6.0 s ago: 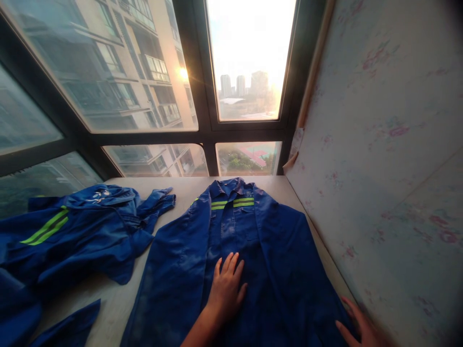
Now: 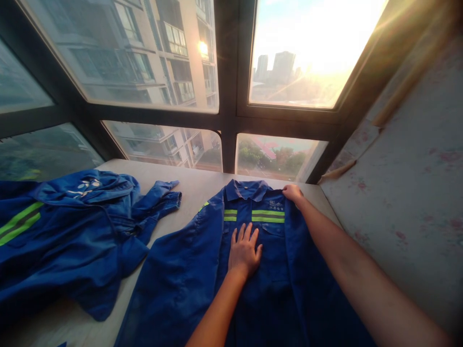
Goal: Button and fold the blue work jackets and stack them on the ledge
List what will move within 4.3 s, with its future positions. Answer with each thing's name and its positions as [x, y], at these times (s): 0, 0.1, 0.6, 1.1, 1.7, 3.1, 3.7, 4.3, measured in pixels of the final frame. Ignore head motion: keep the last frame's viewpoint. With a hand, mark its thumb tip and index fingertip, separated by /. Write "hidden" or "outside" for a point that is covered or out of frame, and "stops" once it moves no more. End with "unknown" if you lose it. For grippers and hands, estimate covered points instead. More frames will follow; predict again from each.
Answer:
blue work jacket with reflective stripes: [246, 270] [247, 270] [246, 267] [246, 271] [245, 274] [248, 334] [247, 342] [237, 330]
left hand: [262, 246]/[260, 230] [262, 246]/[259, 229] [262, 246]/[260, 229] [262, 246]/[260, 230] [261, 245]/[260, 230] outside outside outside
right hand: [279, 191]/[282, 189] [276, 191]/[278, 190] [266, 188]/[270, 188] [268, 188]/[270, 188] [280, 187]/[280, 181] outside [327, 226]/[314, 226] [262, 246]/[249, 240]

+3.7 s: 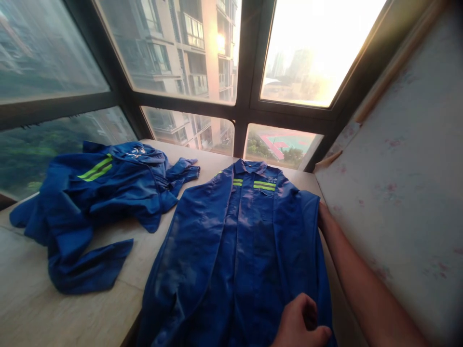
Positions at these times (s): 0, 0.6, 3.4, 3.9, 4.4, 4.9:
blue work jacket with reflective stripes: [242, 251] [235, 255] [266, 249] stops
left hand: [329, 339]/[318, 320] [248, 328]/[248, 286] unknown
right hand: [307, 191]/[299, 194] [258, 206]/[249, 202] [259, 191]/[254, 188] [251, 190]/[249, 186] [247, 197]/[244, 192] [245, 204]/[243, 196]

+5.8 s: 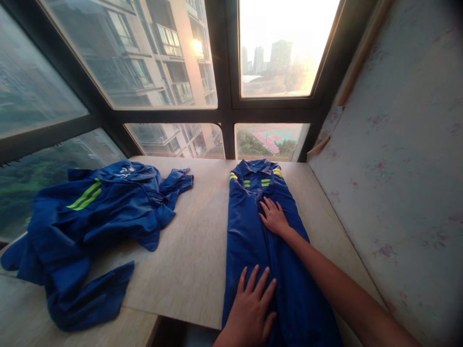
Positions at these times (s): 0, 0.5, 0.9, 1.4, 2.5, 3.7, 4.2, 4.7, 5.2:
blue work jacket with reflective stripes: [266, 249] [268, 250] [267, 247] [268, 249] [269, 259] [264, 231] stops
left hand: [273, 316]/[278, 279] [260, 278]/[270, 259] [273, 234]/[275, 218] [274, 233]/[274, 219] [272, 230]/[273, 219] unknown
right hand: [260, 213]/[260, 202] [261, 224]/[261, 210] [267, 329]/[255, 311] [266, 340]/[258, 334] outside/[260, 335] [264, 196]/[264, 187] [289, 218]/[295, 211] [293, 214]/[295, 205] [278, 217]/[271, 208]

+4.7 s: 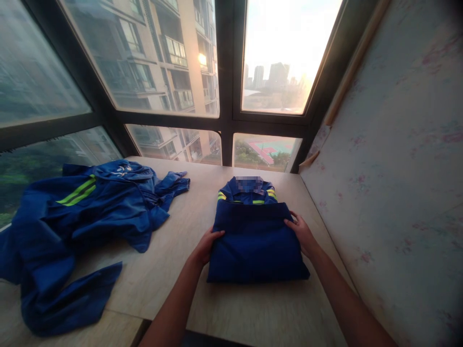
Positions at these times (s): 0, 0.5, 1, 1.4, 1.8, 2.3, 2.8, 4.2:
blue work jacket with reflective stripes: [255, 236] [254, 237] [254, 249] [254, 258] [254, 259] [253, 269] [252, 267] [250, 263]
left hand: [227, 233]/[227, 225] [235, 228]/[238, 213] [235, 247]/[239, 229] [236, 260]/[241, 238] [250, 271]/[251, 246] [201, 262]/[220, 245] [218, 239]/[222, 232] [205, 261]/[220, 254]
right hand: [284, 220]/[287, 212] [270, 223]/[264, 215] [271, 240]/[265, 228] [269, 257]/[261, 238] [265, 263]/[258, 244] [303, 267]/[281, 259] [283, 245]/[274, 236] [291, 262]/[279, 252]

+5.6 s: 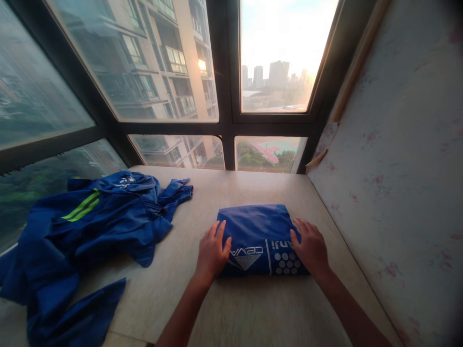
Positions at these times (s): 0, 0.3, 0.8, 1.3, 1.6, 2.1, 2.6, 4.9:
blue work jacket with reflective stripes: [259, 241] [259, 240] [269, 251] [274, 249] [285, 217] [292, 192] stops
blue work jacket with reflective stripes: [88, 229] [88, 229] [88, 229] [88, 229] [88, 229] [88, 229] [88, 229] [102, 219]
left hand: [229, 240]/[226, 223] [256, 245]/[252, 228] [225, 253]/[224, 241] [216, 255]/[216, 245] [219, 255]/[216, 243] [219, 257]/[218, 243] [221, 258]/[218, 244] [118, 177]/[111, 191]
right hand: [292, 232]/[290, 221] [271, 237]/[273, 225] [286, 247]/[287, 233] [267, 268]/[264, 251] [277, 229]/[276, 219] [283, 197]/[282, 191] [286, 212]/[284, 203] [275, 252]/[274, 240]

